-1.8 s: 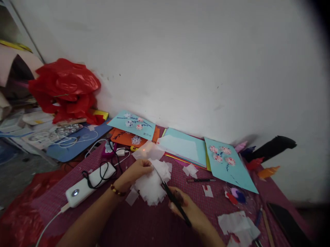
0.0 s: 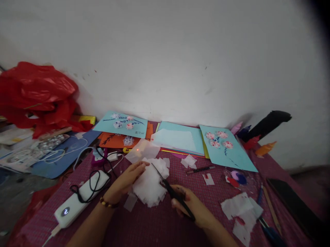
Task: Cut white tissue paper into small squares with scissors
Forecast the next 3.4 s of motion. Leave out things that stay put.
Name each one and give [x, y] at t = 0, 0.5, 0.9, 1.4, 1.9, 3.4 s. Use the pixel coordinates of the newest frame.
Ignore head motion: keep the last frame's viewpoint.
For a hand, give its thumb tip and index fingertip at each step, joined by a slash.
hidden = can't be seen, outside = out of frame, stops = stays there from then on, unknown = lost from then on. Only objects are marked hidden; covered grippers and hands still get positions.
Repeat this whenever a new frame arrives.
left hand: [149, 167]/[150, 167] [144, 166]/[140, 170] [150, 171]/[145, 175] [151, 172]/[145, 176] [144, 172]/[142, 176] [145, 169]/[148, 164]
right hand: [170, 201]/[165, 192] [177, 205]/[167, 196] [173, 211]/[165, 202] [169, 207]/[165, 200] [176, 204]/[167, 196] [189, 198]/[167, 198]

